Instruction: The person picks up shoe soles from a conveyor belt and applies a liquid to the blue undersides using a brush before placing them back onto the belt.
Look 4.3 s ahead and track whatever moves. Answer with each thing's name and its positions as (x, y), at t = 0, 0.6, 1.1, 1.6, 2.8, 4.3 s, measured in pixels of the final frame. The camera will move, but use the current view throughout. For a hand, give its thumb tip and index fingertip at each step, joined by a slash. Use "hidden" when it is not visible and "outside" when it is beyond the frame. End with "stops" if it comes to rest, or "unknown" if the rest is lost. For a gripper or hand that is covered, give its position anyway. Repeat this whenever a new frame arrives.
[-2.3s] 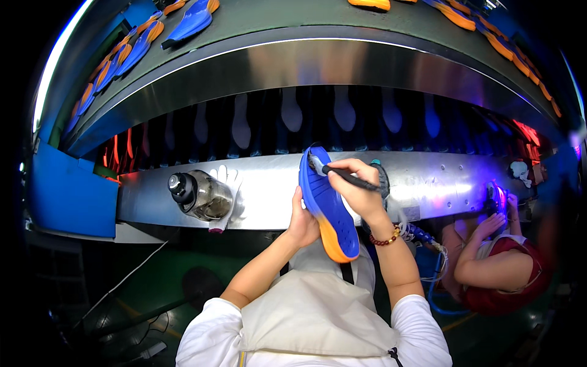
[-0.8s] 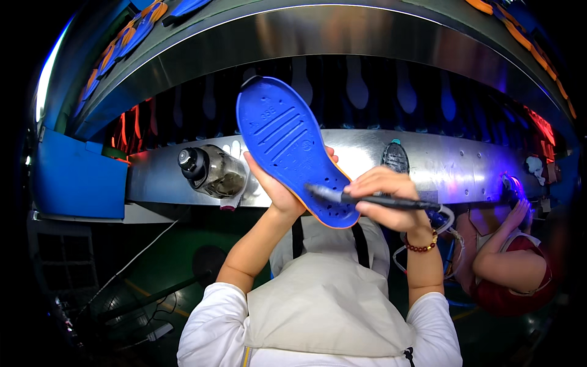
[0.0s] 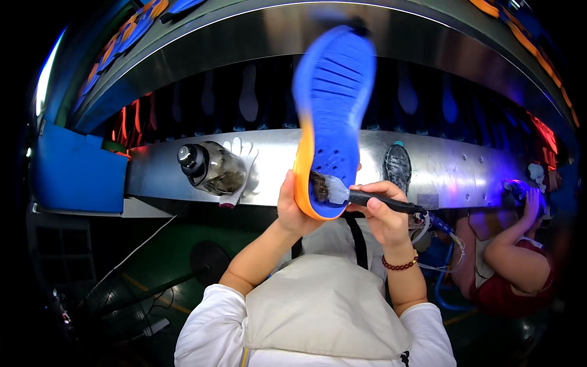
black-handled brush with tube: (365, 198) (380, 229) (379, 223) (391, 225) (368, 241) (368, 224)
blue and orange shoe sole: (332, 124) (360, 191) (338, 195) (312, 178) (292, 160) (363, 170)
left hand: (277, 159)/(331, 141) (319, 186)/(340, 187) (302, 177)/(322, 188) (253, 151)/(295, 150) (234, 128)/(303, 114) (320, 154)/(350, 164)
right hand: (366, 208)/(358, 194) (368, 238)/(359, 226) (374, 233)/(365, 223) (382, 229)/(376, 216) (359, 247)/(352, 234) (356, 244)/(349, 231)

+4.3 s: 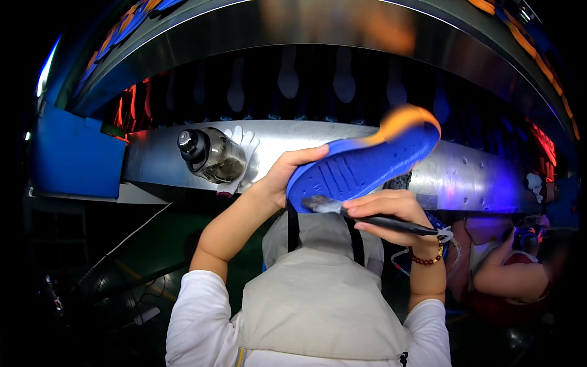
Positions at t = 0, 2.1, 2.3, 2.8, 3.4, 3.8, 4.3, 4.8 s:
black-handled brush with tube: (369, 217) (341, 204) (340, 207) (411, 205) (414, 198) (420, 206) (408, 185) (411, 196)
blue and orange shoe sole: (365, 163) (319, 144) (320, 144) (343, 145) outside stops
left hand: (324, 146)/(352, 156) (313, 144)/(320, 144) (316, 146)/(322, 143) (294, 140)/(317, 136) outside outside outside outside
right hand: (356, 237)/(350, 223) (335, 206)/(319, 189) (334, 208)/(321, 191) (409, 192)/(405, 176) (411, 191)/(414, 175) (419, 196)/(423, 180) (405, 180)/(408, 163) (408, 190)/(412, 171)

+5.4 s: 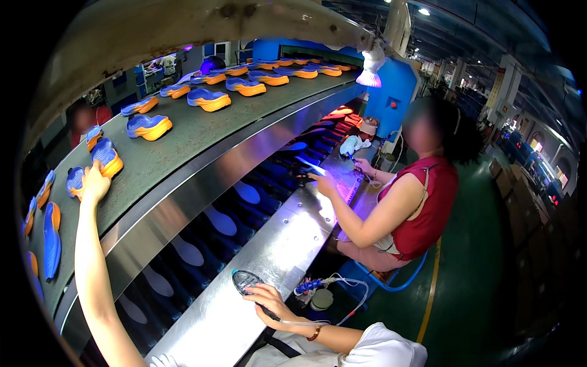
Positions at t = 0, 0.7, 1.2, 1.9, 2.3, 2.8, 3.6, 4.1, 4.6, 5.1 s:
black-handled brush with tube: (265, 308) (273, 305) (256, 298) (243, 309) (230, 307) (214, 307) (235, 336) (244, 341) (241, 327) (237, 332)
blue and orange shoe sole: (77, 182) (102, 178) (106, 263) (219, 339) (218, 337) (229, 332) (213, 338) (189, 339) (163, 340) (174, 310)
blue and orange shoe sole: (106, 158) (140, 149) (140, 149) (140, 149) (140, 149) (140, 149) hidden hidden hidden hidden
left hand: (104, 178)/(101, 165) (121, 193)/(112, 188) (129, 322)/(120, 292) (222, 346)/(228, 329) (184, 342)/(215, 317) (196, 337)/(217, 314) (180, 340)/(202, 316) (160, 351)/(183, 314) (140, 355)/(156, 316) (171, 349)/(186, 315)
right hand: (259, 306)/(246, 297) (264, 304)/(252, 297) (250, 295)/(234, 279) (237, 307)/(217, 298) (226, 312)/(218, 306) (207, 314)/(201, 308) (231, 345)/(219, 341) (244, 349)/(231, 348) (249, 340)/(237, 336) (241, 338)/(229, 333)

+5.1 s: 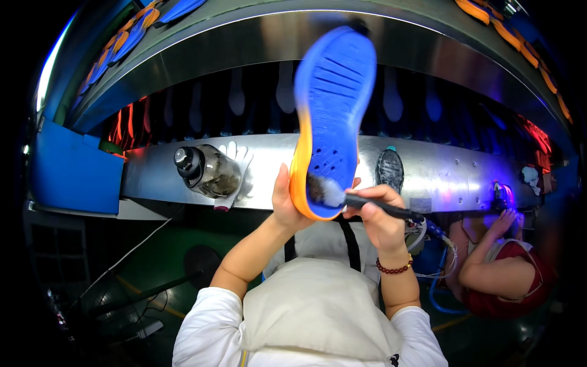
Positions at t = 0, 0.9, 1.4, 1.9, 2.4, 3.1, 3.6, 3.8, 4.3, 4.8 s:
black-handled brush with tube: (365, 203) (384, 223) (381, 229) (350, 199) (353, 243) (360, 207) (359, 221) (358, 224) (362, 241) (386, 220)
blue and orange shoe sole: (332, 124) (342, 201) (320, 187) (319, 181) (309, 178) (318, 129) (331, 128) (333, 127) (358, 189) (340, 205)
left hand: (275, 154)/(331, 139) (316, 181)/(332, 197) (270, 153)/(301, 166) (284, 148)/(332, 151) (264, 143)/(322, 138) (269, 149)/(318, 134) (284, 147)/(320, 132) (284, 144)/(318, 133) (326, 166)/(347, 178) (324, 185)/(331, 198)
right hand: (362, 212)/(356, 197) (372, 238)/(364, 229) (370, 236)/(364, 226) (342, 203)/(340, 193) (337, 239)/(333, 229) (356, 219)/(352, 204) (350, 225)/(346, 211) (347, 226)/(342, 214) (351, 244)/(343, 238) (375, 229)/(366, 220)

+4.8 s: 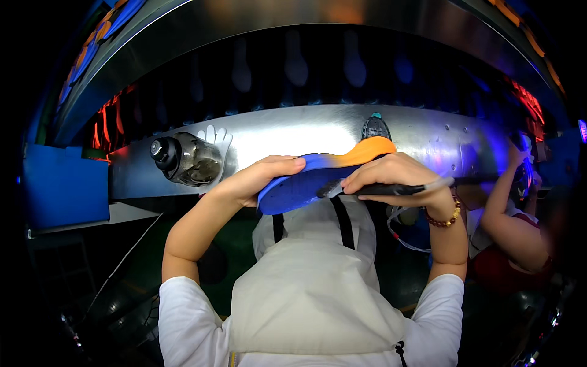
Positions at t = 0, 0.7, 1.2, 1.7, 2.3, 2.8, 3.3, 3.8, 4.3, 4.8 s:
black-handled brush with tube: (374, 189) (371, 156) (388, 149) (389, 158) (389, 165) (429, 151) (377, 143) (349, 205) (363, 185) (367, 202)
blue and orange shoe sole: (323, 177) (308, 135) outside outside stops
blue and orange shoe sole: hidden hidden outside outside outside (328, 23) (325, 164) (304, 156) (317, 160) (287, 133)
left hand: (304, 157)/(314, 170) (275, 126)/(303, 126) outside outside outside (286, 84)/(306, 50) (285, 143)/(346, 150) (266, 140)/(319, 138) (270, 135)/(328, 131) (232, 130)/(313, 115)
right hand: (363, 200)/(352, 190) (357, 150)/(353, 140) (387, 148)/(381, 137) (388, 155)/(380, 149) (390, 161)/(383, 152) (421, 154)/(426, 137) (368, 142)/(364, 132) (337, 204)/(331, 192) (349, 194)/(340, 180) (352, 211)/(342, 196)

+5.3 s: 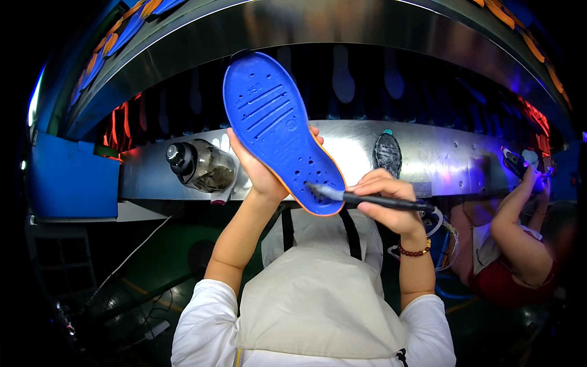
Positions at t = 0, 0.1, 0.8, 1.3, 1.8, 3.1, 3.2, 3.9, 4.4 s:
black-handled brush with tube: (369, 200) (362, 218) (367, 227) (368, 230) (390, 197) (365, 204) (364, 190) (369, 204) (353, 223)
blue and orange shoe sole: (278, 135) (278, 134) (341, 158) (342, 191) (327, 180) (301, 162) (305, 162) (295, 132) (322, 113)
left hand: (223, 132)/(299, 113) (222, 130)/(301, 113) (303, 170)/(330, 159) (321, 182)/(336, 181) (296, 157)/(316, 167) (259, 130)/(313, 124) (261, 130)/(315, 124) (242, 110)/(302, 96) (275, 134)/(314, 116)
right hand: (357, 216)/(352, 200) (351, 228)/(344, 213) (352, 238)/(342, 225) (362, 234)/(349, 226) (377, 216)/(370, 204) (349, 208)/(345, 195) (351, 195)/(348, 179) (368, 211)/(362, 197) (345, 231)/(341, 216)

